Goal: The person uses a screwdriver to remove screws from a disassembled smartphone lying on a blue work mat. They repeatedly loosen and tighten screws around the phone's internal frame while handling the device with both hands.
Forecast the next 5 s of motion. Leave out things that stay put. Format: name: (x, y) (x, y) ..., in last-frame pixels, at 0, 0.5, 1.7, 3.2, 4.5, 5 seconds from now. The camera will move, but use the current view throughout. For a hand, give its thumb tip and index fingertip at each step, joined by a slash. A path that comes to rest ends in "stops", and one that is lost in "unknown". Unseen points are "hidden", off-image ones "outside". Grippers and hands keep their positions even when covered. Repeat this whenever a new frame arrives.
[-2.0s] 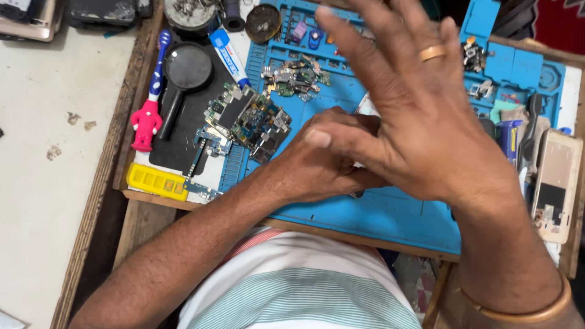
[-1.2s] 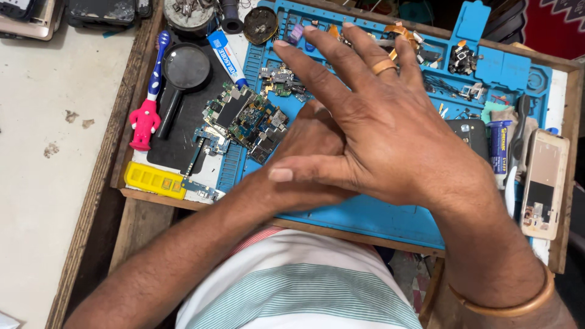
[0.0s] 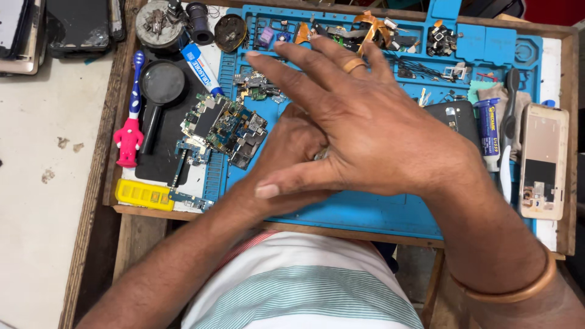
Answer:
yellow and black screwdriver: hidden hidden hidden (352, 162) (396, 141) (380, 142)
white disassembled smartphone with orange ribbon cable: hidden hidden (335, 151) (344, 136) stops
left hand: (354, 170)/(352, 147) (358, 161)/(359, 120) (345, 172)/(344, 153) (319, 178)/(318, 151) (321, 192)/(316, 167) (321, 195)/(317, 167)
right hand: (276, 200)/(265, 60) (260, 204)/(242, 58) (287, 214)/(269, 67) (335, 176)/(368, 139) (362, 163)/(435, 109) (349, 166)/(417, 111)

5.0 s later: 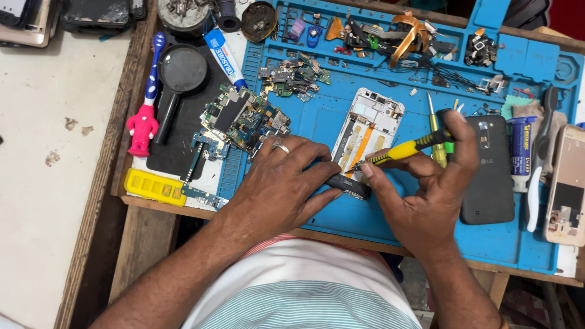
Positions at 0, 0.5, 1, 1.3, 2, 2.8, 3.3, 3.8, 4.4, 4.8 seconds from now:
yellow and black screwdriver: (405, 150) (402, 151) (385, 160) (386, 159) (386, 155) (412, 170) (411, 170) (437, 164) (430, 163) (424, 164)
white disassembled smartphone with orange ribbon cable: (367, 143) (363, 143) (361, 143) (361, 142) (342, 143) (348, 144) (350, 143) (362, 145) (360, 141) (358, 140)
left hand: (336, 199)/(334, 170) (334, 200)/(331, 170) (334, 199)/(335, 155) (331, 199)/(334, 141) (332, 205)/(322, 180) (346, 205)/(349, 179) (327, 184)/(330, 162) (367, 212)/(372, 186) (365, 204)/(362, 183) (364, 203)/(362, 183)
right hand: (368, 171)/(451, 122) (367, 173)/(445, 125) (355, 169)/(415, 134) (359, 172)/(414, 128) (359, 174)/(414, 125) (384, 180)/(454, 150) (383, 177)/(456, 148) (401, 174)/(482, 134) (394, 174)/(473, 138) (395, 175)/(463, 140)

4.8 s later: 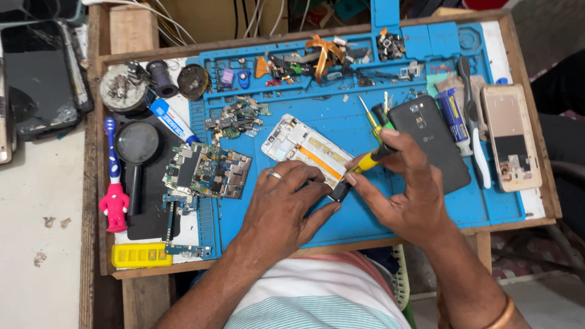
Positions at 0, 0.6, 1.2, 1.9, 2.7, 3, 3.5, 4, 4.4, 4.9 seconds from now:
yellow and black screwdriver: (368, 162) (363, 161) (398, 138) (402, 146) (407, 150) (409, 148) (409, 149) (407, 150) (407, 154) (412, 152)
left hand: (335, 213)/(327, 195) (334, 212)/(326, 192) (337, 209)/(332, 193) (334, 214)/(333, 203) (334, 216)/(330, 200) (325, 204)/(334, 205) (336, 219)/(334, 207) (336, 224)/(334, 210) (330, 214)/(336, 213) (317, 201)/(318, 219)
right hand: (351, 178)/(389, 132) (350, 181)/(379, 128) (371, 161)/(426, 99) (372, 171)/(435, 113) (372, 171)/(440, 118) (373, 169)/(439, 116) (375, 171)/(439, 118) (375, 175)/(438, 117) (377, 181)/(440, 122) (381, 177)/(446, 120)

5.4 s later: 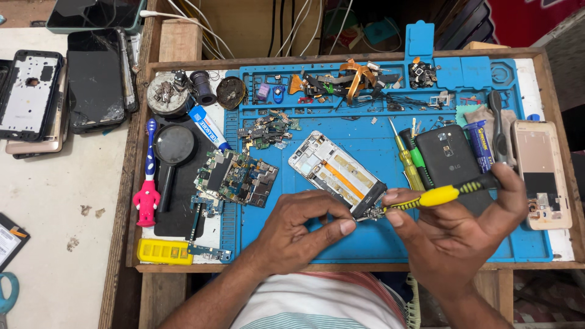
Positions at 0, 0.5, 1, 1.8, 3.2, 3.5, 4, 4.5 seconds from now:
yellow and black screwdriver: (438, 196) (443, 175) (426, 177) (430, 168) (414, 172) (406, 174) (406, 173) (397, 187)
left hand: (351, 228)/(349, 223) (344, 223)/(332, 228) (359, 236)/(351, 224) (342, 217)/(332, 226) (354, 227)/(336, 223) (355, 231)/(346, 212) stops
right hand: (397, 210)/(484, 166) (409, 191)/(476, 146) (393, 195)/(459, 144) (402, 189)/(464, 135) (392, 190)/(448, 136) (383, 194)/(432, 143) (383, 193)/(432, 142) (377, 201)/(421, 164)

